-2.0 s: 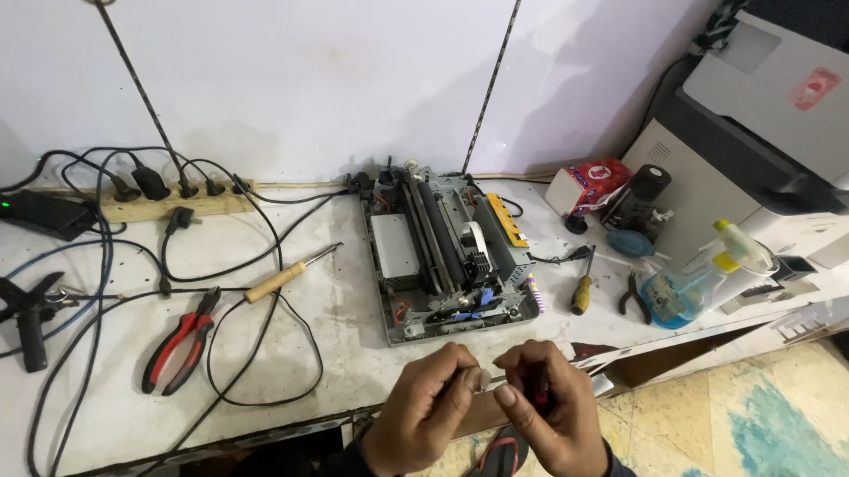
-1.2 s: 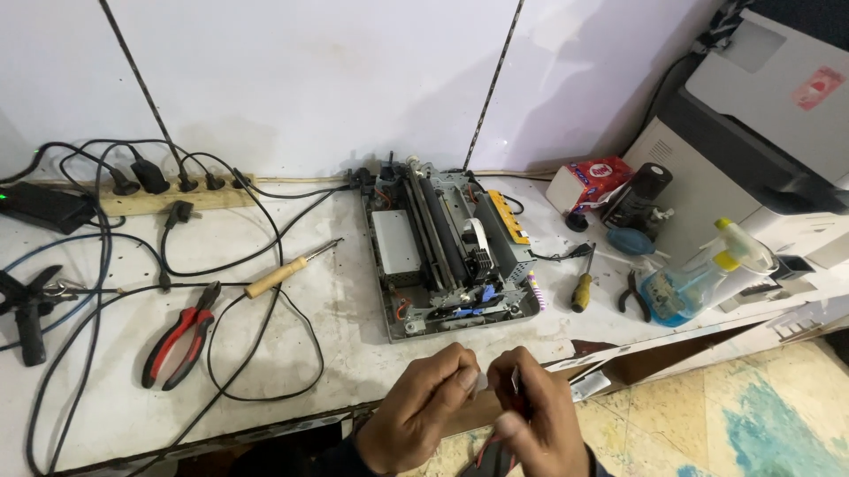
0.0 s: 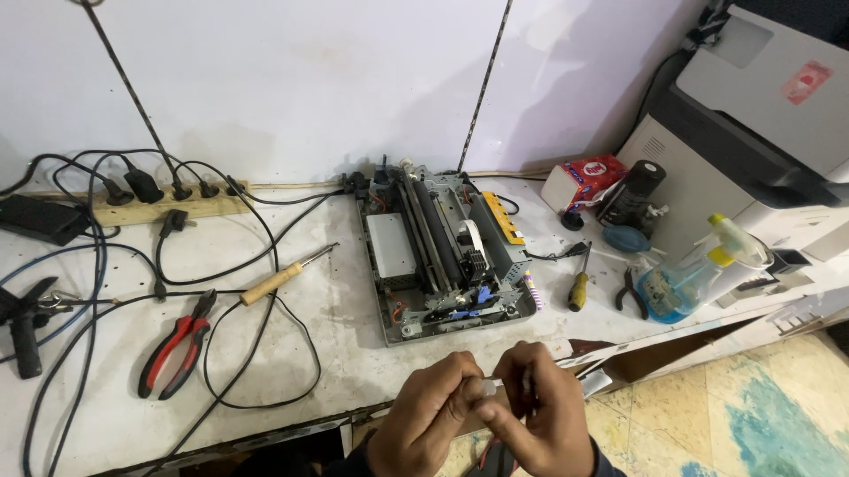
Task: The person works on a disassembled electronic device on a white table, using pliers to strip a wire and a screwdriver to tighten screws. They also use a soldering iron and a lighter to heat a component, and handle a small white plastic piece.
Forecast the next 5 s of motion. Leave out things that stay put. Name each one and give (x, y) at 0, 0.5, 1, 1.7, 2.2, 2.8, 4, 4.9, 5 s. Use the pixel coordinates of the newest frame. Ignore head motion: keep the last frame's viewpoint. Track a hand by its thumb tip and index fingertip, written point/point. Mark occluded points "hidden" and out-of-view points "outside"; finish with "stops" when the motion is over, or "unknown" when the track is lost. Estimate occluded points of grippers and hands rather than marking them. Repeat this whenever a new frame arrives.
red utility knife: (511, 431) (505, 443) (500, 445) (494, 446) (495, 446) (498, 447) (506, 434) (506, 443) (503, 443)
small white plastic piece: (488, 387) (484, 376) (482, 371) (483, 374) (486, 375) (495, 376) (481, 355) (487, 374) (486, 374)
left hand: (477, 382)/(473, 403) (462, 365)/(476, 379) (479, 377)/(483, 363) (483, 381)/(485, 363) (479, 382)/(492, 362) (467, 363)/(472, 376) (472, 358)/(484, 350) (483, 370)/(476, 387) (481, 367)/(478, 384)
right hand: (480, 403)/(500, 382) (500, 369)/(495, 382) (503, 373)/(489, 368) (498, 372)/(488, 384) (501, 377)/(490, 386) (502, 371)/(498, 399) (488, 358)/(492, 378) (498, 373)/(490, 369) (500, 369)/(489, 372)

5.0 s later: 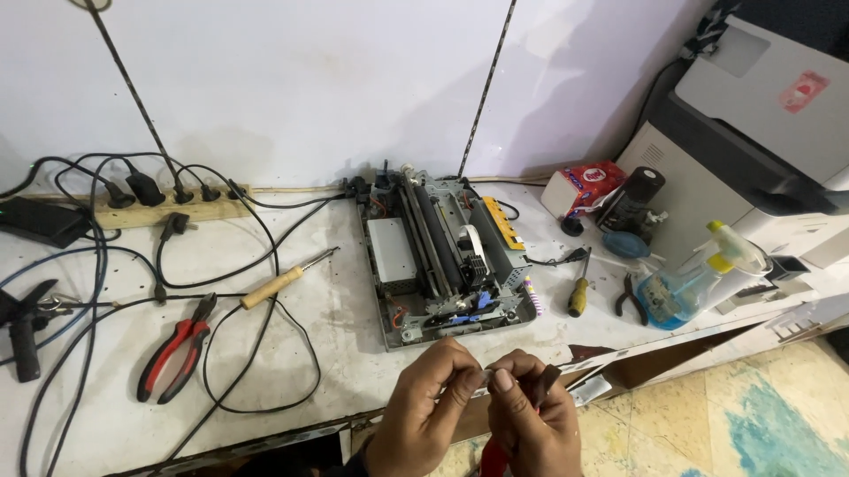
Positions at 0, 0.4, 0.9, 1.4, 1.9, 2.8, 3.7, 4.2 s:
red utility knife: (503, 447) (510, 427) (482, 450) (486, 449) (499, 447) (545, 303) (567, 331) (567, 331)
small white plastic piece: (486, 378) (475, 377) (479, 401) (485, 399) (490, 392) (400, 309) (419, 343) (429, 360)
left hand: (481, 371)/(478, 388) (465, 370)/(468, 389) (468, 396)/(461, 413) (476, 395)/(470, 412) (478, 382)/(473, 406) (400, 314)/(392, 331) (278, 282)/(270, 276) (439, 348)/(438, 353)
right hand: (499, 373)/(489, 375) (533, 378)/(483, 365) (461, 427)/(488, 407) (468, 420)/(491, 405) (478, 418)/(504, 404) (546, 304)/(553, 297) (619, 334)/(633, 330) (448, 362)/(444, 363)

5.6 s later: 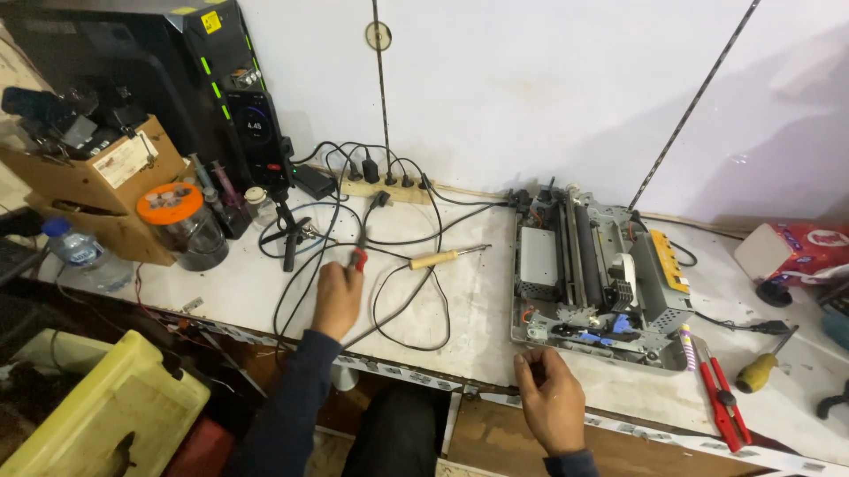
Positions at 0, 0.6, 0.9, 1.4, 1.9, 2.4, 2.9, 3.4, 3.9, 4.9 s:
red and black cutting pliers: (357, 261) (427, 336) (480, 376) (488, 387) (492, 386) (491, 388) (463, 375) (385, 357) (336, 347) (422, 330)
wooden-handled soldering iron: (444, 257) (444, 257) (444, 257) (444, 257) (444, 257) (444, 257) (444, 257) (444, 257) (442, 257) (541, 404)
small white plastic piece: hidden (544, 353) (539, 342) (531, 351) (535, 355) (535, 356) (501, 333) (418, 312) (368, 305) hidden
left hand: (354, 269)/(348, 280) (411, 346)/(418, 346) (468, 392)/(487, 371) (489, 407)/(506, 396) (494, 413)/(490, 420) (493, 414)/(487, 420) (470, 398)/(463, 408) (395, 372)/(392, 385) (340, 360)/(350, 362) (425, 347)/(434, 349)
right hand: (520, 361)/(523, 370) (552, 356)/(547, 365) (551, 352)/(542, 358) (544, 354)/(540, 372) (546, 358)/(545, 372) (544, 356)/(544, 371) (553, 349)/(535, 372) (454, 304)/(456, 295) (436, 264)/(422, 257) (558, 473)/(554, 438)

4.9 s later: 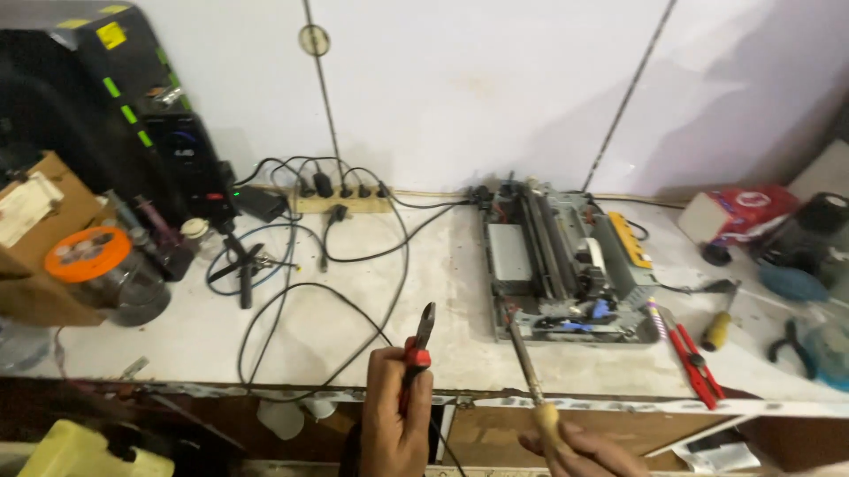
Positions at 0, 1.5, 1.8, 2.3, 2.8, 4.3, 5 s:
red and black cutting pliers: (417, 358) (543, 347) (541, 347) (542, 347) (538, 347) (512, 319) (510, 321)
wooden-handled soldering iron: (540, 404) (612, 400) (608, 397) (608, 396) (602, 395) (609, 369) (598, 363)
small white plastic piece: hidden (572, 300) (571, 299) (571, 300) (568, 302) (541, 276) (538, 277)
left hand: (423, 376)/(431, 375) (552, 363)/(546, 370) (550, 363)/(550, 364) (551, 363)/(548, 367) (548, 366)/(543, 365) (523, 338)/(512, 332) (520, 337)/(509, 337)
right hand: (570, 474)/(559, 437) (618, 453)/(627, 435) (615, 453)/(625, 433) (615, 451)/(623, 432) (613, 452)/(624, 430) (625, 409)/(640, 392) (603, 405)/(633, 394)

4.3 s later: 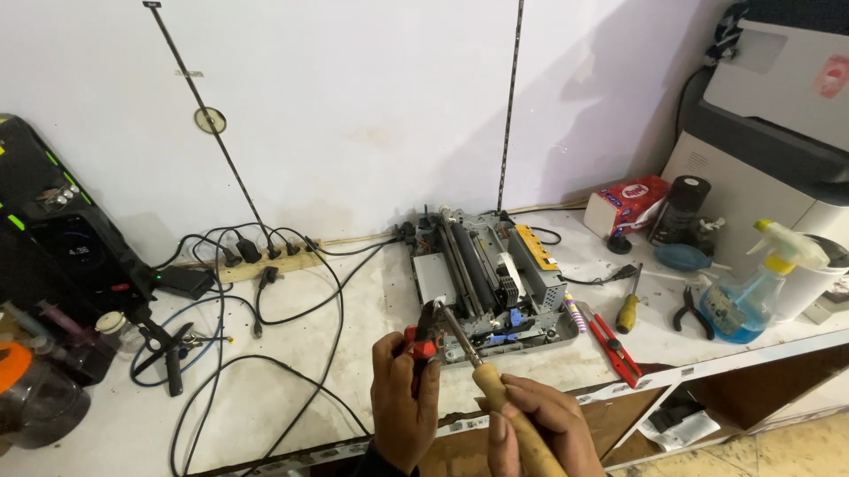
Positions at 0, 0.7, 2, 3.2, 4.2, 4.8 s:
red and black cutting pliers: (421, 348) (417, 351) (304, 358) (355, 379) (294, 380) (293, 378)
wooden-handled soldering iron: (487, 378) (477, 374) (375, 326) stops
small white plastic piece: (439, 302) (436, 304) hidden (393, 325) hidden hidden
left hand: (432, 364)/(423, 361) (428, 364)/(420, 366) (303, 374)/(320, 376) (350, 394)/(361, 391) (305, 377)/(283, 394) (305, 381)/(284, 398)
right hand: (498, 412)/(511, 393) (483, 413)/(505, 397) (377, 354)/(363, 328) (397, 323)/(399, 339) (558, 329)/(564, 342) (555, 331)/(565, 342)

